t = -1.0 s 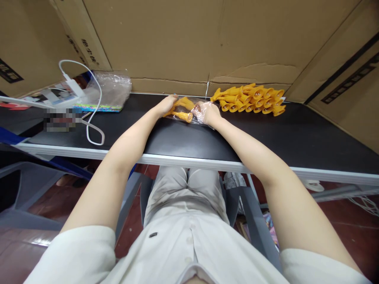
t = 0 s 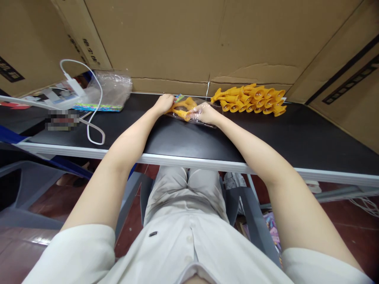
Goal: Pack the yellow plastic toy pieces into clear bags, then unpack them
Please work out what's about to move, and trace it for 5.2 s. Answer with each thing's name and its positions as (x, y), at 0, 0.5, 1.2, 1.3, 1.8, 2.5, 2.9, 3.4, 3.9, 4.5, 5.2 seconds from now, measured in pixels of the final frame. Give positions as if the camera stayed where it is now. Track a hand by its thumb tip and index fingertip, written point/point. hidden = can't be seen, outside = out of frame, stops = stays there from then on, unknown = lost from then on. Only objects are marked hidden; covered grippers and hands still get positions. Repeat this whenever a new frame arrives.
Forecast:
left hand: (173, 98)/(178, 102) (174, 110)/(179, 109) (174, 111)/(178, 110) (176, 108)/(180, 108) (182, 108)/(187, 103) (177, 105)/(178, 101) (177, 105)/(179, 101) (178, 105)/(179, 100) (177, 105)/(179, 100) (178, 103)/(179, 101) (180, 102)/(180, 100)
right hand: (188, 117)/(186, 117) (194, 116)/(188, 115) (191, 112)/(190, 110) (191, 112)/(190, 111) (192, 110)/(192, 111) (203, 107)/(202, 106) unknown

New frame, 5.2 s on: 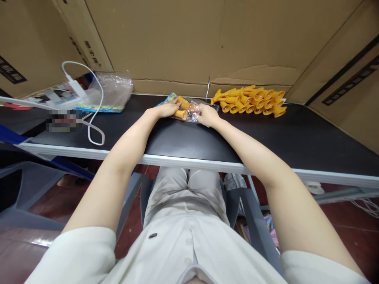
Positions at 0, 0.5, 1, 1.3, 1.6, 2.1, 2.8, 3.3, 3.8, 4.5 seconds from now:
clear plastic bag with yellow toy pieces: (187, 110) (187, 111) (187, 110) (188, 110) (187, 109) (186, 107) (180, 106) (180, 106) (180, 106) (184, 108)
yellow plastic toy horn: hidden hidden hidden hidden hidden (231, 94) (231, 92) (230, 86) (235, 76) (205, 114)
left hand: (180, 104)/(181, 101) (180, 105)/(182, 101) (180, 104)/(181, 101) (179, 104)/(179, 101) (178, 102)/(177, 100) (177, 101)/(174, 97) (171, 100)/(170, 98) (171, 100)/(170, 98) (172, 100)/(169, 97) (175, 103)/(174, 99)
right hand: (196, 115)/(190, 113) (195, 116)/(187, 115) (194, 115)/(191, 113) (197, 115)/(190, 112) (195, 115)/(190, 108) (224, 101)/(223, 97) (227, 93)/(232, 90) (231, 86)/(232, 78) (229, 78)/(231, 62) (206, 120)/(207, 118)

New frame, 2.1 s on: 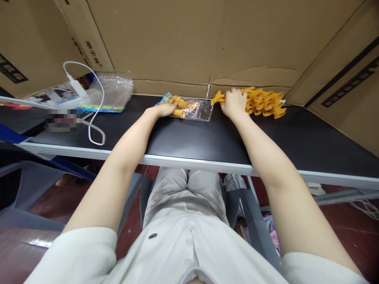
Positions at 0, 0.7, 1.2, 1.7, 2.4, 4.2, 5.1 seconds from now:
clear plastic bag with yellow toy pieces: (187, 108) (181, 106) (181, 107) (180, 107) (184, 109) (183, 109) (172, 105)
yellow plastic toy horn: (231, 95) (232, 93) (230, 87) (236, 78) (206, 115) (180, 114) hidden
yellow plastic toy horn: (217, 98) (217, 98) (217, 98) (217, 98) (217, 98) (217, 98) (208, 101)
left hand: (178, 101)/(174, 98) (172, 101)/(170, 98) (172, 101)/(171, 99) (172, 100)/(169, 98) (175, 104)/(174, 100) (176, 95)/(174, 95) (163, 97)/(161, 94)
right hand: (225, 102)/(223, 98) (227, 94)/(232, 91) (231, 87)/(232, 79) (229, 79)/(231, 63) (207, 121)/(208, 119) (192, 120)/(192, 121) (208, 112)/(204, 111)

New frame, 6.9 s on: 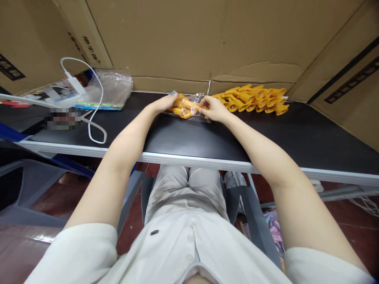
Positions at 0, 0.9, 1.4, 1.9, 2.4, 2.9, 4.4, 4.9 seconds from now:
clear plastic bag with yellow toy pieces: (184, 106) (184, 107) (181, 106) (181, 107) (181, 106) (177, 106) (189, 119) (188, 119)
left hand: (181, 91)/(183, 98) (185, 92)/(185, 91) (174, 97)/(173, 94) unknown
right hand: (196, 112)/(201, 108) (194, 110)/(193, 108) (195, 112)/(193, 110) (187, 114)/(191, 111) (190, 108)/(192, 112) (196, 109)/(199, 110) (206, 107)/(208, 102) (207, 106)/(207, 103)

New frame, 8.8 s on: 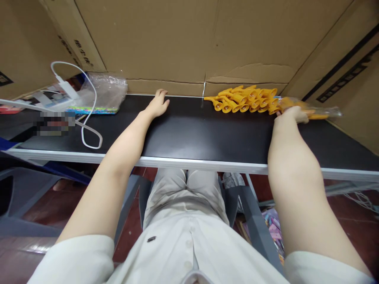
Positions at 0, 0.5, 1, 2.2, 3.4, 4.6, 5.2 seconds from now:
left hand: (170, 102)/(169, 93) (169, 103)/(169, 93) (173, 102)/(171, 93) (160, 102)/(157, 94) (143, 104)/(131, 104) (98, 96)/(73, 88) (118, 106)/(115, 104)
right hand: (287, 95)/(293, 93) (276, 96)/(279, 96) (280, 114)/(297, 110) (207, 109)/(201, 101) (211, 110)/(205, 102) stops

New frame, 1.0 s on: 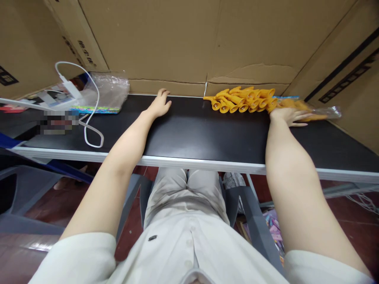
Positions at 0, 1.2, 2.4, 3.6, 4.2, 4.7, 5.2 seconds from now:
empty clear bag with colorful header: hidden hidden (109, 91) (109, 91) (112, 90) (135, 58) (186, 92)
left hand: (175, 102)/(173, 93) (162, 102)/(159, 94) (144, 104)/(133, 104) (100, 96)/(76, 88) (120, 106)/(117, 104) (142, 79)/(144, 71) (173, 107)/(179, 108)
right hand: (282, 115)/(299, 110) (209, 109)/(202, 102) stops

